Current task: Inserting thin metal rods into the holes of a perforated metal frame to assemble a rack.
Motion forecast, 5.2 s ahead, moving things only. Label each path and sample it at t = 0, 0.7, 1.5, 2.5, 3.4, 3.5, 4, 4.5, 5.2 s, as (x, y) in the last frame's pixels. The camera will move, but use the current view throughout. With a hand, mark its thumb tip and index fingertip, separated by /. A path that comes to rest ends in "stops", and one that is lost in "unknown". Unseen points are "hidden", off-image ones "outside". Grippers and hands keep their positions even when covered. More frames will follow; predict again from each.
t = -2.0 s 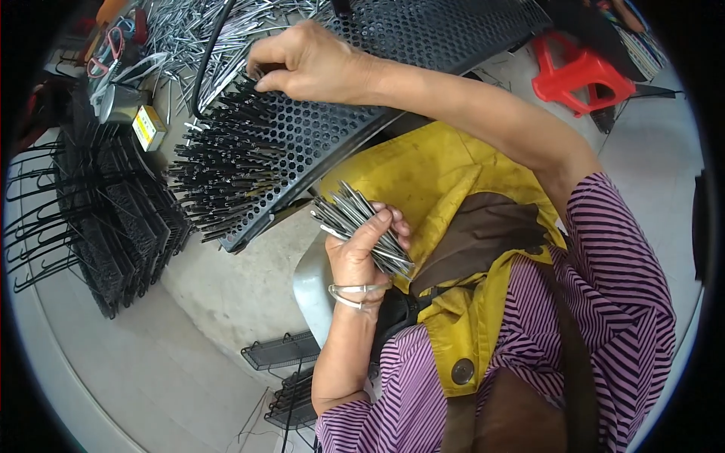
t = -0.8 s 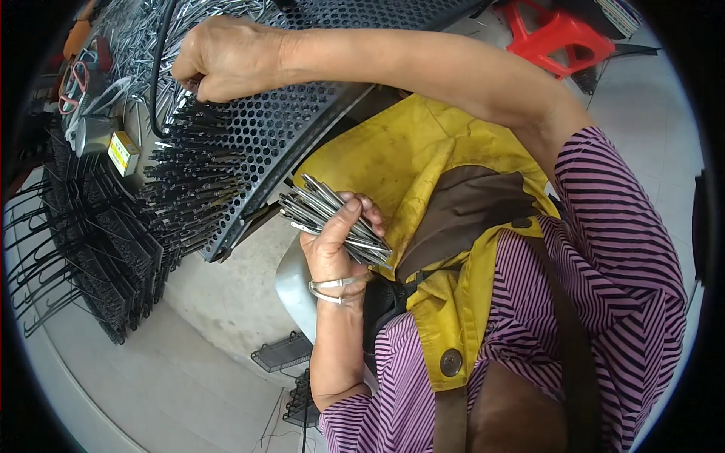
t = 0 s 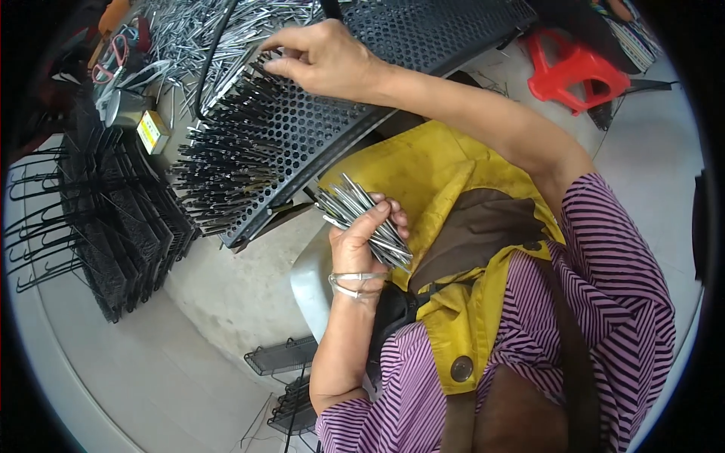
large bundle of thin metal rods: (362, 222) (379, 218) (420, 240) (379, 242) (354, 235) (354, 235) (354, 237) (344, 235) (336, 231)
thin metal rod: hidden hidden hidden (397, 214) (394, 155) (363, 110) (270, 78) hidden hidden
thin metal rod: hidden hidden hidden (382, 195) (345, 193) (345, 192) (349, 194) (337, 191) (282, 71)
left hand: (384, 206)/(379, 198) (404, 204)/(400, 197) (444, 243)/(443, 229) (406, 232)/(399, 214) (376, 221)/(373, 215) (372, 217)/(373, 215) (374, 223)/(373, 222) (367, 221)/(365, 218) (352, 220)/(349, 210)
right hand: (266, 70)/(259, 51) (251, 78)/(266, 79) (430, 197)/(421, 203) (398, 201)/(389, 193) (397, 102)/(388, 98) (366, 61)/(358, 59) (249, 53)/(257, 52) (247, 112)/(280, 89) (268, 40)/(274, 34)

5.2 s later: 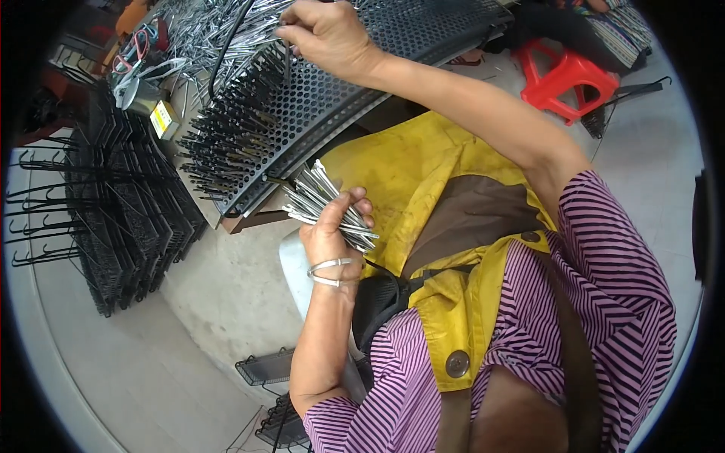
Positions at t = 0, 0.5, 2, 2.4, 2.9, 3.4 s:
small bunch of thin metal rods: hidden hidden (295, 65) (280, 73) hidden hidden
right hand: (278, 32)/(283, 28) (265, 58)/(271, 56) (290, 32)/(290, 36) (261, 51)/(268, 47) (260, 78)/(270, 76) (321, 162)/(328, 163)

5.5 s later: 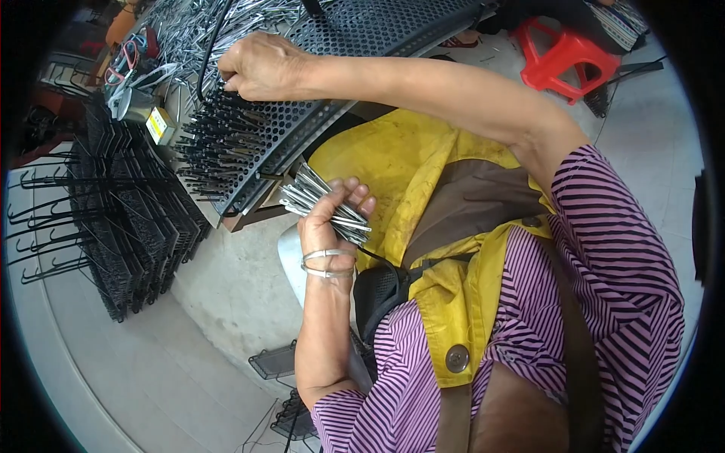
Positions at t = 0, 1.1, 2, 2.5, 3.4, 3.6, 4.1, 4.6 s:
large bundle of thin metal rods: hidden (328, 205) (326, 199) (334, 200) (333, 204) (332, 204) (332, 204) (344, 208)
small bunch of thin metal rods: hidden hidden hidden (354, 169) (267, 90) hidden hidden hidden
right hand: (230, 84)/(238, 81) (232, 85)/(234, 81) (247, 105)/(271, 86) (337, 156)/(343, 157) (257, 71)/(255, 66) (240, 88)/(243, 77) (238, 102)/(241, 93) (329, 177)/(335, 176)

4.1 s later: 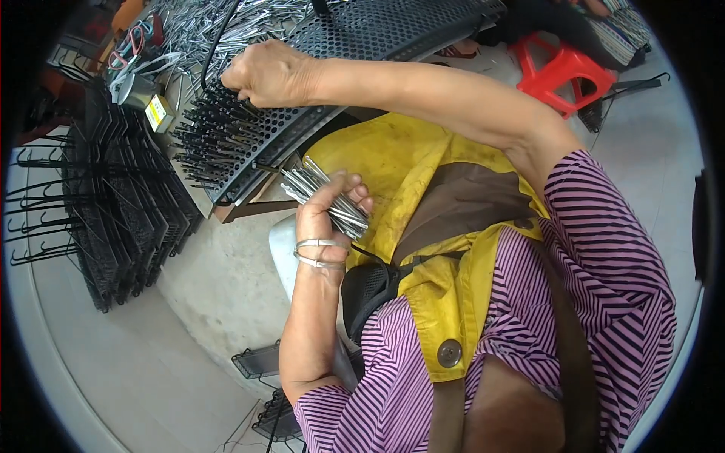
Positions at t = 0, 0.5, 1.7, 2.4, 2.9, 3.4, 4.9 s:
small bunch of thin metal rods: hidden hidden (353, 141) (300, 67) (287, 64) (285, 67) hidden
left hand: (339, 178)/(343, 174) (352, 185)/(360, 172) (355, 176)/(353, 173) (325, 173)/(336, 171) (327, 173)/(336, 172) unknown
right hand: (240, 93)/(244, 84) (324, 171)/(329, 171) (339, 127)/(343, 124) (299, 39)/(299, 36) (283, 37)/(284, 35) (280, 45)/(278, 42) (311, 161)/(325, 158)

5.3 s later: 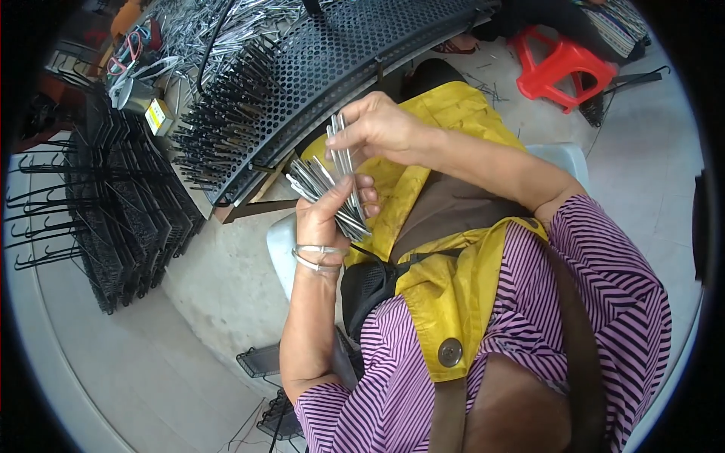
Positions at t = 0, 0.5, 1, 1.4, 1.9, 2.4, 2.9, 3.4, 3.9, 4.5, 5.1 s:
small bunch of thin metal rods: (342, 151) (342, 140) (305, 71) (275, 74) (264, 74) hidden hidden hidden hidden hidden hidden
thin metal rod: hidden hidden hidden hidden hidden hidden hidden hidden (310, 153) (254, 101) hidden
thin metal rod: hidden hidden hidden hidden hidden hidden hidden hidden hidden (311, 159) (296, 157)
left hand: (346, 177)/(351, 168) (345, 179)/(348, 173) (334, 175)/(339, 173) (337, 175)/(344, 172) (340, 174)/(348, 171) (339, 172)/(347, 171) (331, 171)/(339, 166) (320, 172)/(331, 165) (320, 172)/(332, 164) (329, 174)/(334, 173) (323, 169)/(336, 162)
right hand: (327, 142)/(329, 144) (333, 128)/(336, 131) (303, 59)/(302, 52) (269, 77)/(271, 70) (256, 79)/(260, 71) (248, 84)/(259, 77) (242, 90)/(254, 79) (240, 97)/(255, 87) (300, 150)/(304, 145) (243, 83)/(247, 76) (300, 146)/(303, 137)

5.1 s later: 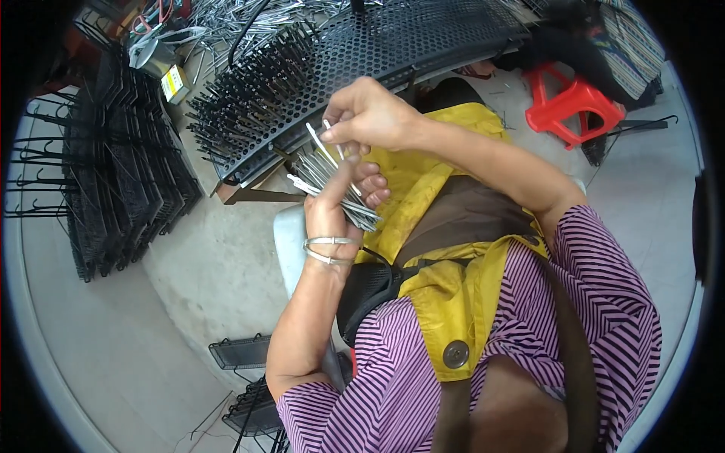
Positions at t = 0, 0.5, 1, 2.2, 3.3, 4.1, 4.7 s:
large bundle of thin metal rods: (333, 189) (334, 191) (332, 190) (336, 193) (362, 212) (375, 147) (378, 148)
thin metal rod: (336, 145) (306, 75) hidden hidden hidden hidden hidden
small bunch of thin metal rods: hidden hidden hidden hidden (377, 123) (336, 15) (327, 26)
left hand: (346, 162)/(358, 158) (346, 166)/(353, 165) (345, 163)/(356, 161) (348, 165)/(360, 162) (377, 198)/(380, 195) (392, 138)/(400, 141) (397, 141)/(407, 145)
right hand: (326, 135)/(330, 127) (302, 45)/(310, 40) (290, 104)/(300, 97) (271, 91)/(271, 87) (384, 85)/(381, 83) outside (327, 10)/(323, 7)

